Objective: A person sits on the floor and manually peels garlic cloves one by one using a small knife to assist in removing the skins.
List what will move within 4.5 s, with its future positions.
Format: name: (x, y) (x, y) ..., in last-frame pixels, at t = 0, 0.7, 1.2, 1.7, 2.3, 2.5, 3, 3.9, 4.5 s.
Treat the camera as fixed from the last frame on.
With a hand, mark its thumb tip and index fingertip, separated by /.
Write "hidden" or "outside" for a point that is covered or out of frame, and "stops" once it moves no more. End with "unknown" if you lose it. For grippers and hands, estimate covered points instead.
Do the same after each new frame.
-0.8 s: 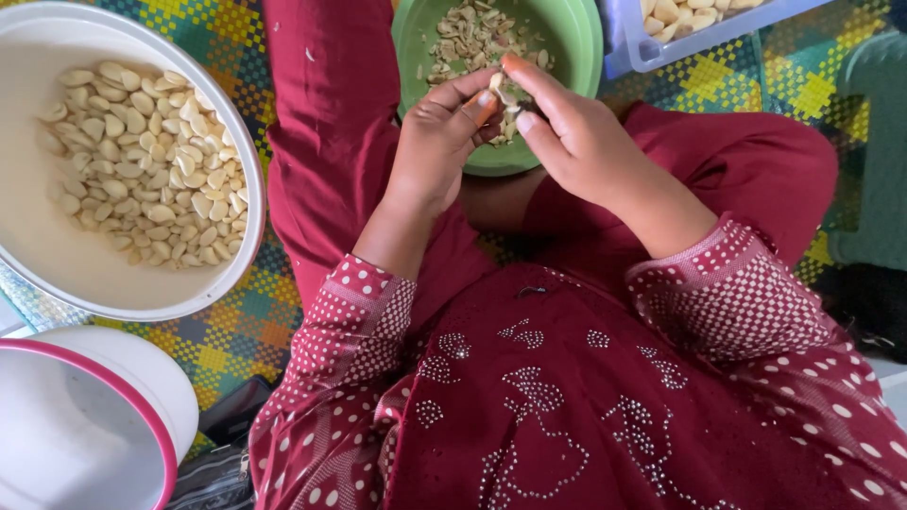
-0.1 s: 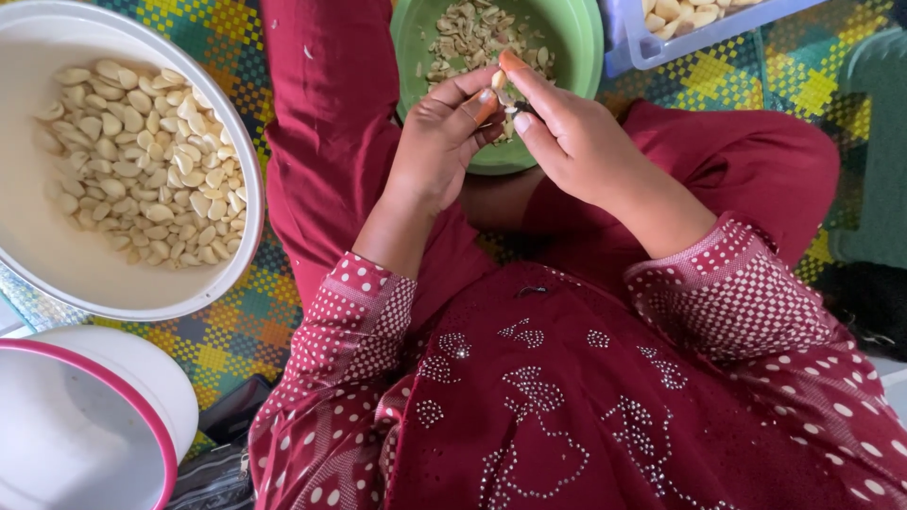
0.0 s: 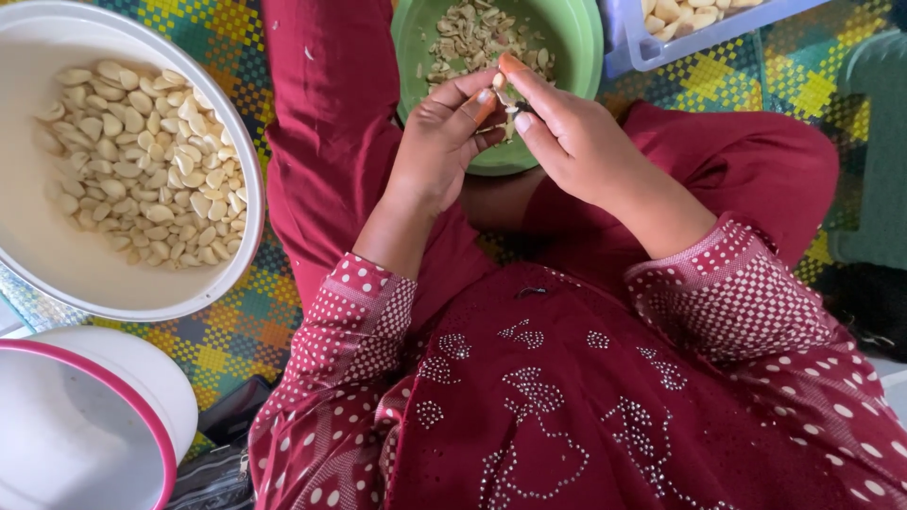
small knife: (520, 105) (517, 109) (515, 110) (519, 101) (521, 109) (523, 110) (523, 111) (532, 135) (551, 88)
garlic clove: (499, 84) (497, 88) (499, 94) (501, 94) (501, 98) (502, 99) (500, 102) (497, 126) hidden
left hand: (490, 97)/(499, 74) (490, 99)/(496, 80) (490, 105)/(492, 92) (496, 105)/(501, 93) (494, 105)/(498, 93) (494, 105)/(501, 93) (495, 107)/(500, 97) (496, 129)/(497, 118) (247, 174)/(239, 145)
right hand: (524, 118)/(505, 58) (519, 123)/(499, 60) (522, 123)/(498, 69) (525, 110)/(503, 69) (531, 119)/(503, 75) (534, 121)/(505, 76) (532, 123)/(503, 81) (536, 146)/(505, 105) (560, 99)/(537, 64)

